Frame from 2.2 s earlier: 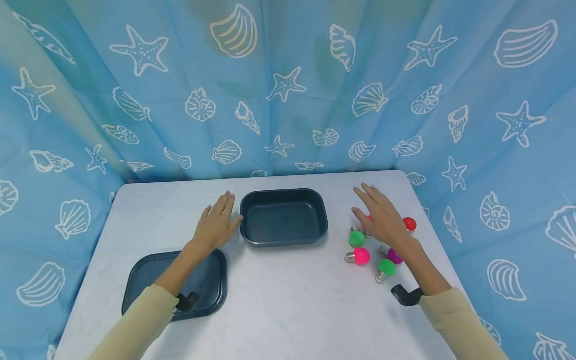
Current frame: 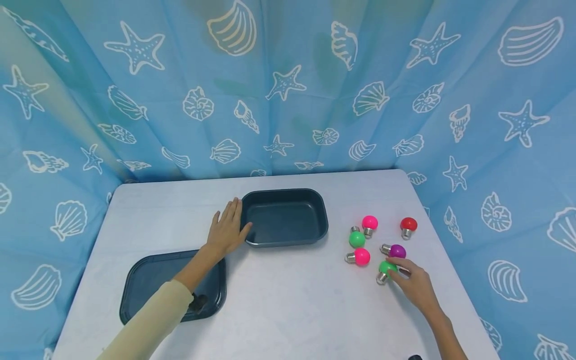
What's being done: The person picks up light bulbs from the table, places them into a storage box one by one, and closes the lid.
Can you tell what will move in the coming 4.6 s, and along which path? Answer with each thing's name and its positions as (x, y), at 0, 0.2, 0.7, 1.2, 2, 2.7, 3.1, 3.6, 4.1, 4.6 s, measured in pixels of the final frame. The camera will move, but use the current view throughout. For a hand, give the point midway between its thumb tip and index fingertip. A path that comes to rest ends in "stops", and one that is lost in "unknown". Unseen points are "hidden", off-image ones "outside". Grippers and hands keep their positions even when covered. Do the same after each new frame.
green light bulb: (387, 269) (386, 270) (384, 273) (376, 254) (324, 218) (296, 203) (283, 202) (276, 205) (272, 208) (268, 207)
right hand: (386, 262) (386, 265) (382, 268) (375, 251) (326, 215) (298, 201) (285, 200) (279, 202) (275, 204) (272, 204)

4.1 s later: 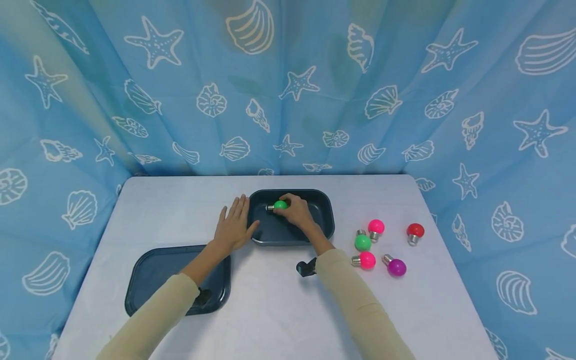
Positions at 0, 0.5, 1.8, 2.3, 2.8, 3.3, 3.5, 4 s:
right hand: (282, 203) (279, 204) (299, 198) (335, 210) (368, 242) (369, 258) (368, 258) (364, 260)

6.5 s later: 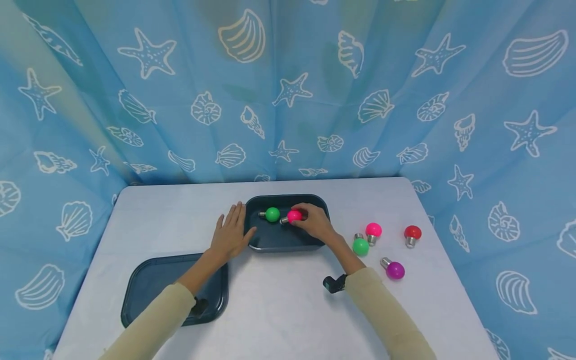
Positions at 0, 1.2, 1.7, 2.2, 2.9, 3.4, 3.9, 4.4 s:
right hand: (296, 214) (292, 211) (293, 211) (297, 208) (341, 216) (385, 243) (388, 258) (390, 263)

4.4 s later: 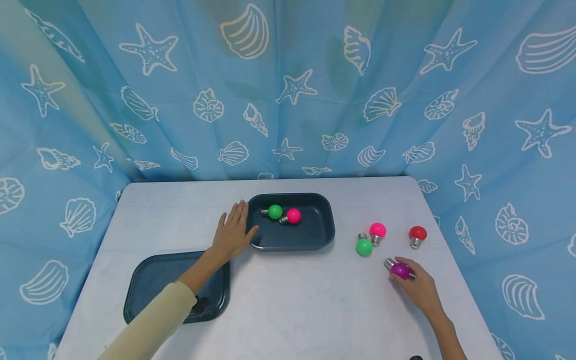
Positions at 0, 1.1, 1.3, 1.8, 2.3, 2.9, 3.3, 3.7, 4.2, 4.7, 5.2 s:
purple light bulb: (399, 269) (371, 238) (357, 231) (330, 218) (317, 213) (311, 208) (308, 208) stops
right hand: (393, 264) (368, 237) (355, 230) (329, 217) (316, 210) (312, 207) stops

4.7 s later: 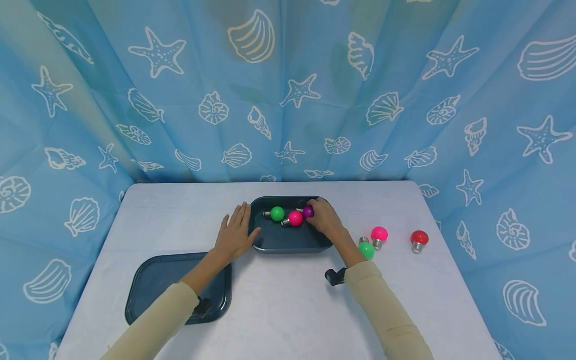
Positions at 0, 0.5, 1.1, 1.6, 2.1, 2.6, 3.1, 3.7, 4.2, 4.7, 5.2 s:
green light bulb: (366, 249) (366, 249) (366, 249) (366, 249) (366, 249) (366, 250) (366, 248) (359, 245) (349, 231) (317, 230) (293, 228)
right hand: (311, 211) (312, 209) (333, 209) (362, 230) (365, 242) (366, 244) (365, 244) (359, 241) (350, 229) (318, 229) (297, 226)

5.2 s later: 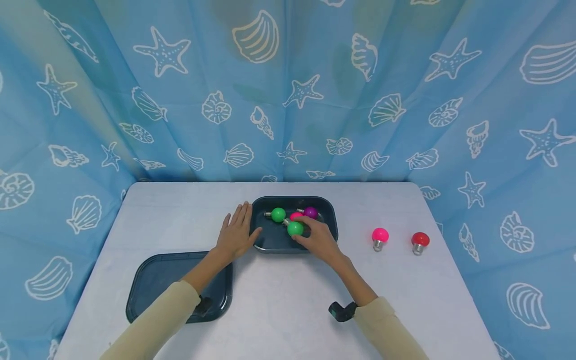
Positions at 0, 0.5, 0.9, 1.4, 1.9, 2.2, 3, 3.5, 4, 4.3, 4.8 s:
green light bulb: (294, 228) (285, 228) (283, 229) stops
right hand: (298, 227) (288, 226) (286, 226) (285, 227) (285, 227) (286, 227) (327, 214) (365, 222) (381, 226) stops

